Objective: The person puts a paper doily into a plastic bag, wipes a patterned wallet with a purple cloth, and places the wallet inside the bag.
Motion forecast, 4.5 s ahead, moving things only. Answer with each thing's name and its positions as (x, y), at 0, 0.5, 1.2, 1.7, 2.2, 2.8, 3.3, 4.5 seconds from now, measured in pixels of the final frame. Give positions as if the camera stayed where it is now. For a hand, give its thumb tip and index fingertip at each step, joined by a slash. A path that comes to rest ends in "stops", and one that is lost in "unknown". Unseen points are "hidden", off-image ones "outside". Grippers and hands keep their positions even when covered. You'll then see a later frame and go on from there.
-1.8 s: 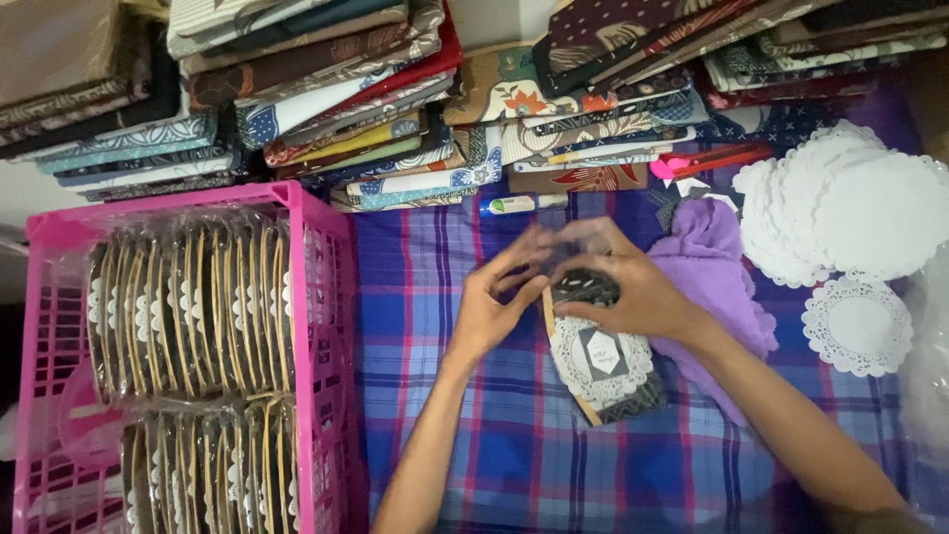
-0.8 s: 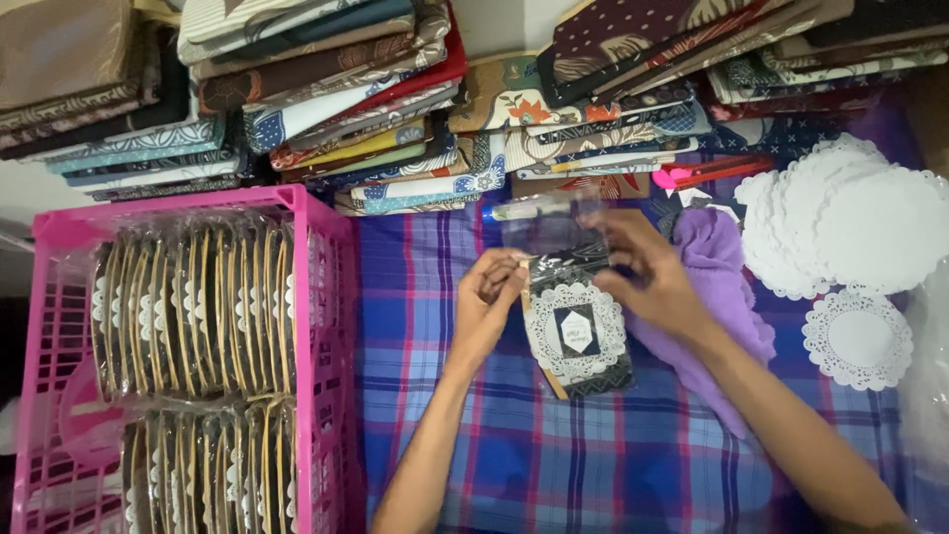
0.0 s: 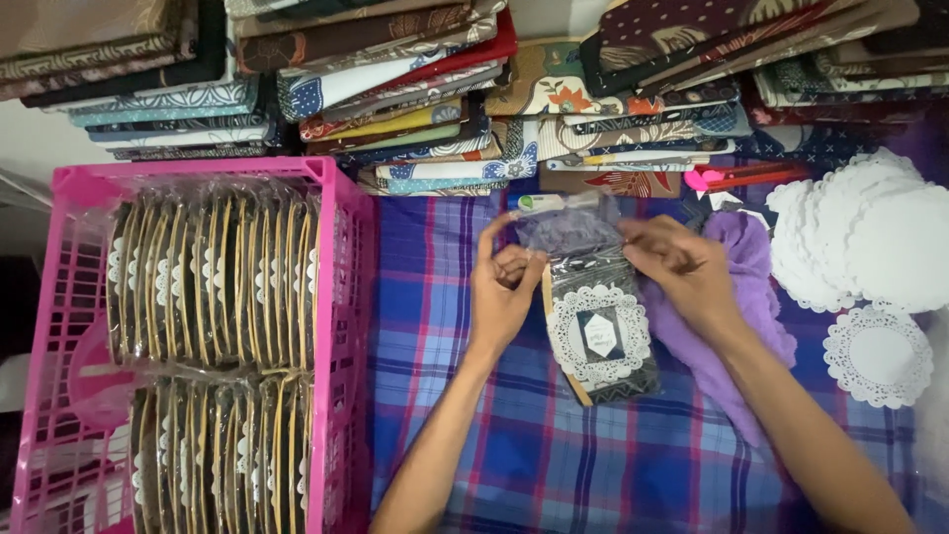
dark patterned wallet with doily in clear bag: (598, 323) (598, 326) (616, 334) (613, 336) (592, 327) (601, 313) (595, 312) (586, 310)
left hand: (540, 255)/(512, 216) (534, 254)/(502, 209) (552, 264)/(563, 224) (562, 269)/(582, 264) (543, 258)/(550, 249) (550, 257)/(552, 243) (550, 251)/(551, 230) (556, 262)/(552, 240)
right hand: (627, 258)/(625, 231) (634, 259)/(631, 230) (642, 249)/(656, 193) (639, 251)/(640, 233) (614, 285)/(622, 252) (619, 273)/(651, 202) (607, 267)/(623, 211) (547, 334)/(558, 263)

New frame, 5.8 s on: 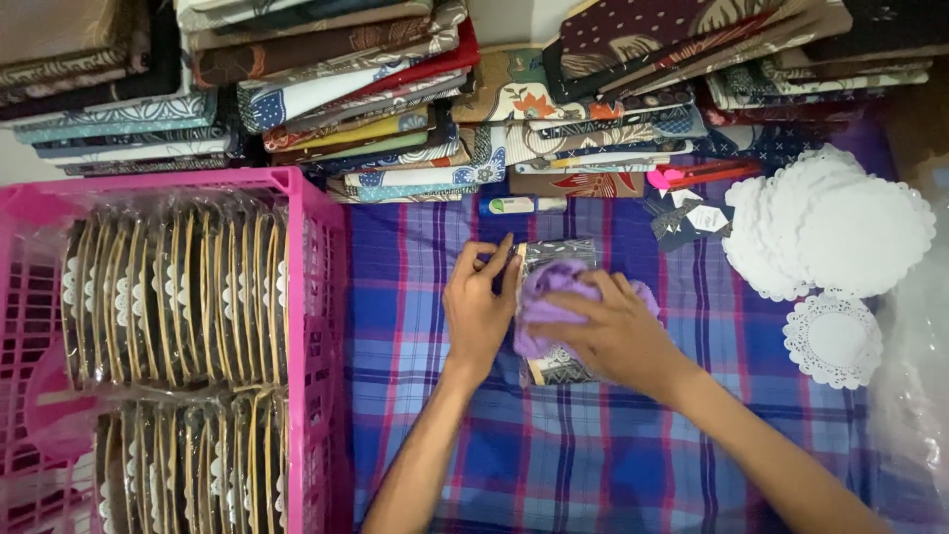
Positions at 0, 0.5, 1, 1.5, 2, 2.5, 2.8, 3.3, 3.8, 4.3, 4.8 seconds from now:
dark patterned wallet with doily in clear bag: (556, 309) (560, 313) (565, 314) (560, 316) (553, 317) (558, 316) (566, 298) (559, 294) (553, 292) (554, 282) (565, 382)
purple cloth: (571, 304) (613, 381) (722, 286) stops
left hand: (520, 260)/(515, 234) (519, 265)/(514, 240) (510, 259)/(512, 249) (501, 257)/(508, 233) (491, 251)/(493, 224) (480, 249)/(478, 219) (538, 273)/(506, 226) (532, 258)/(515, 294) (518, 251)/(510, 267) (552, 275)/(518, 263) (544, 409)/(517, 361)
right hand: (559, 334)/(530, 332) (641, 417)/(584, 441) (639, 283)/(639, 231) (563, 264)/(567, 206) (571, 260)/(564, 237) (570, 292)/(600, 288) (566, 266)/(588, 262) (563, 261)/(587, 272) (572, 252)/(589, 272) (579, 237)/(587, 250) (589, 214)/(568, 217)

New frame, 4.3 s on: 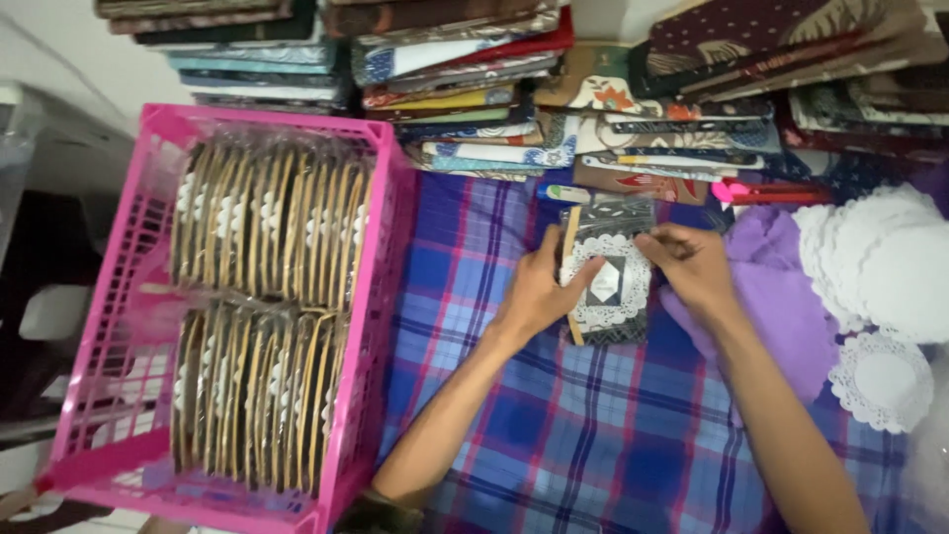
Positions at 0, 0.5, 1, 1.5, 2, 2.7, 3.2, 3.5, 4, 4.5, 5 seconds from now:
dark patterned wallet with doily in clear bag: (607, 274) (611, 341) (41, 352) (180, 360) (182, 362) hidden hidden hidden hidden hidden hidden
left hand: (608, 263)/(576, 249) (587, 362)/(569, 317) (37, 377)/outside (179, 341)/(161, 312) (185, 345)/(130, 328) (559, 225)/(601, 207) (611, 299)/(611, 228) (603, 297)/(591, 256) (598, 285)/(580, 246) (598, 282)/(597, 232) (594, 262)/(615, 226)
right hand: (638, 237)/(644, 252) (653, 217)/(631, 218) (635, 231)/(615, 230) (634, 234)/(614, 237) (634, 230)/(614, 235) (646, 249)/(631, 245) (728, 263)/(714, 244) outside outside outside (840, 225)/(839, 188)

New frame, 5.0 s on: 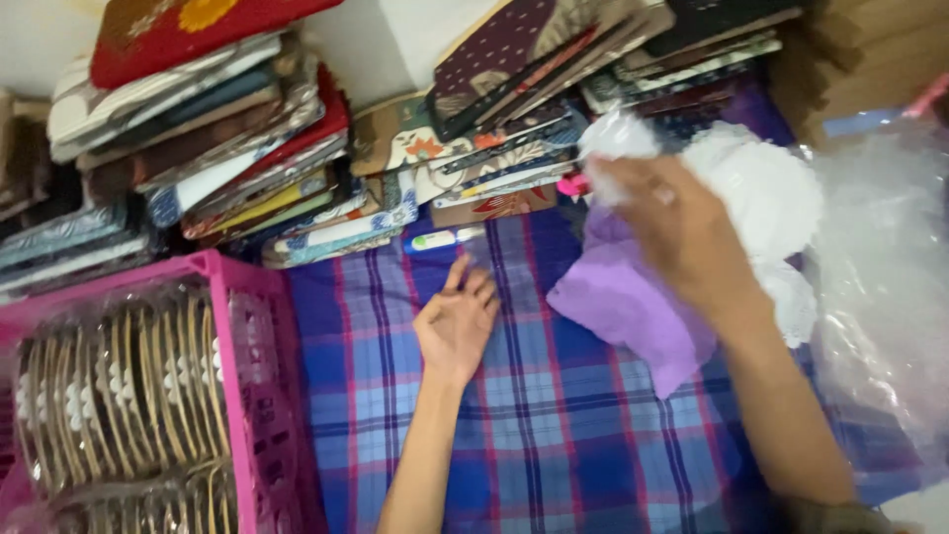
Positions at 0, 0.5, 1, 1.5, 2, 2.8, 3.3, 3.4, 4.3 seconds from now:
clear plastic bag: (638, 171) (550, 284) (551, 300) (512, 252) (500, 250) (503, 246) (506, 242) (512, 241) (501, 290)
small white paper doily: (617, 151) (505, 269) (607, 213) hidden hidden hidden hidden hidden hidden
left hand: (456, 299)/(464, 258) (498, 300)/(483, 256) (510, 304)/(494, 241) (436, 274)/(441, 230) (414, 264)/(452, 248) (395, 276)/(428, 237) (392, 277)/(439, 230) (398, 276)/(454, 233) (411, 268)/(466, 237)
right hand: (617, 207)/(603, 176) (527, 285)/(516, 233) (662, 182)/(643, 149) (546, 265)/(537, 249) (460, 340)/(447, 326) (470, 325)/(458, 324) (469, 327)/(457, 328) (470, 327)/(461, 325) (510, 397)/(499, 393)

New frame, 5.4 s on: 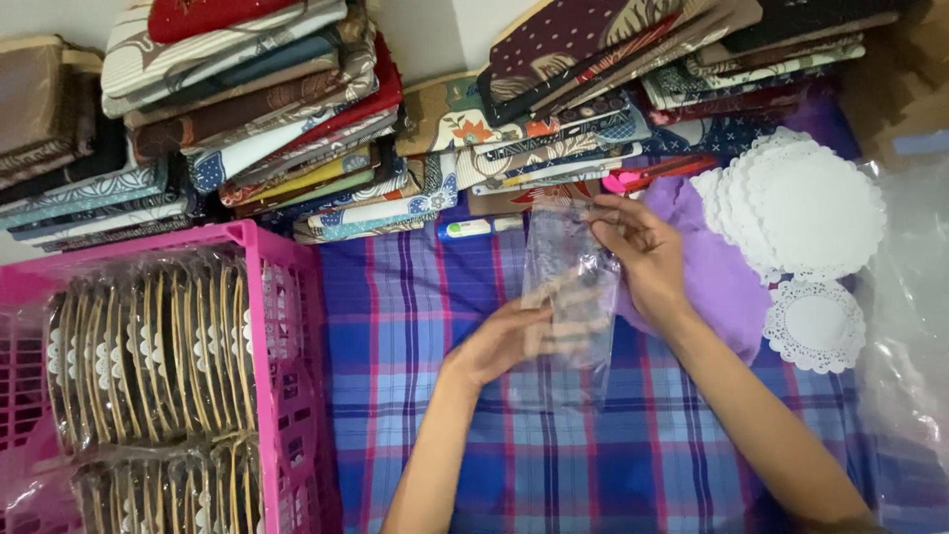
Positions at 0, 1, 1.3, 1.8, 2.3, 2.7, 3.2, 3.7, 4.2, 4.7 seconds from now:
clear plastic bag: (568, 304) (560, 308) (566, 309) (516, 301) (524, 302) (529, 302) (530, 314) (529, 326) (552, 321) (552, 321)
small white paper doily: hidden hidden hidden (610, 247) (547, 305) (549, 309) (559, 278) (570, 272) (572, 241) (565, 265)
left hand: (557, 306)/(583, 275) (536, 265)/(582, 253) (535, 273)/(592, 258) (483, 261)/(532, 235) (526, 308)/(522, 252) (537, 301)/(526, 230) (528, 284)/(511, 232) (532, 299)/(525, 256) (538, 277)/(502, 221) (525, 269)/(518, 269)
right hand: (588, 227)/(594, 196) (707, 172)/(737, 136) (777, 205)/(880, 106) (581, 293)/(596, 188) (562, 257)/(566, 205) (582, 246)/(582, 215) (571, 255)/(578, 226) (583, 241)/(592, 225) (606, 217)/(617, 209) (591, 233)/(604, 226)

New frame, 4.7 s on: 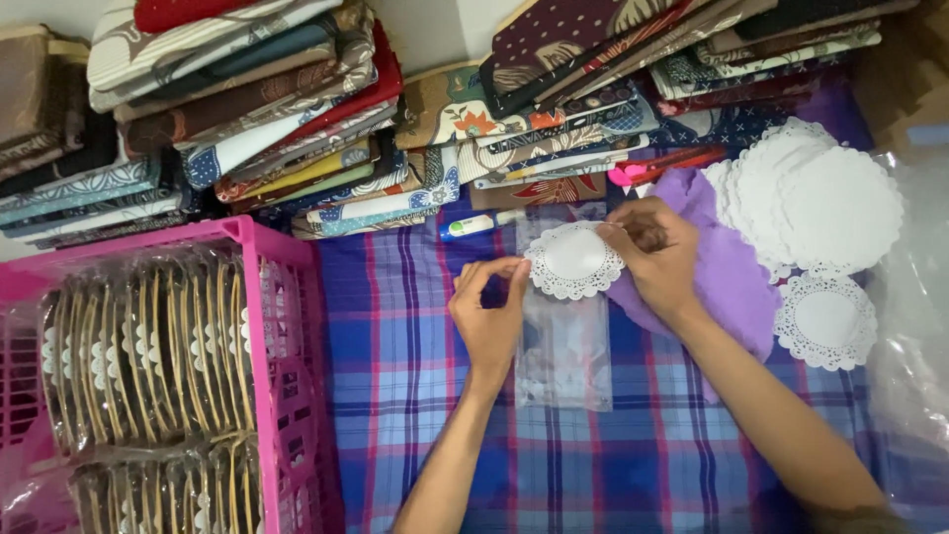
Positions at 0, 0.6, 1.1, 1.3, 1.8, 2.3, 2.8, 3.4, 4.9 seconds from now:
small white paper doily: (574, 260) (565, 258) (566, 258) (566, 259) (568, 256) (559, 250) (558, 261) (546, 261) (631, 191)
left hand: (533, 264)/(526, 264) (518, 259)/(517, 255) (538, 266)/(528, 299) (536, 268)/(532, 304) (537, 266)/(526, 306) (516, 265)/(509, 259) (509, 259)/(508, 246) (503, 257)/(516, 257) (562, 300)/(557, 273)
right hand: (601, 226)/(614, 220) (590, 231)/(603, 222) (597, 230)/(610, 221) (599, 225)/(606, 216) (602, 222)/(606, 214) (598, 226)/(605, 223) (594, 230)/(600, 230) (604, 248)/(581, 225) (648, 195)/(658, 176)

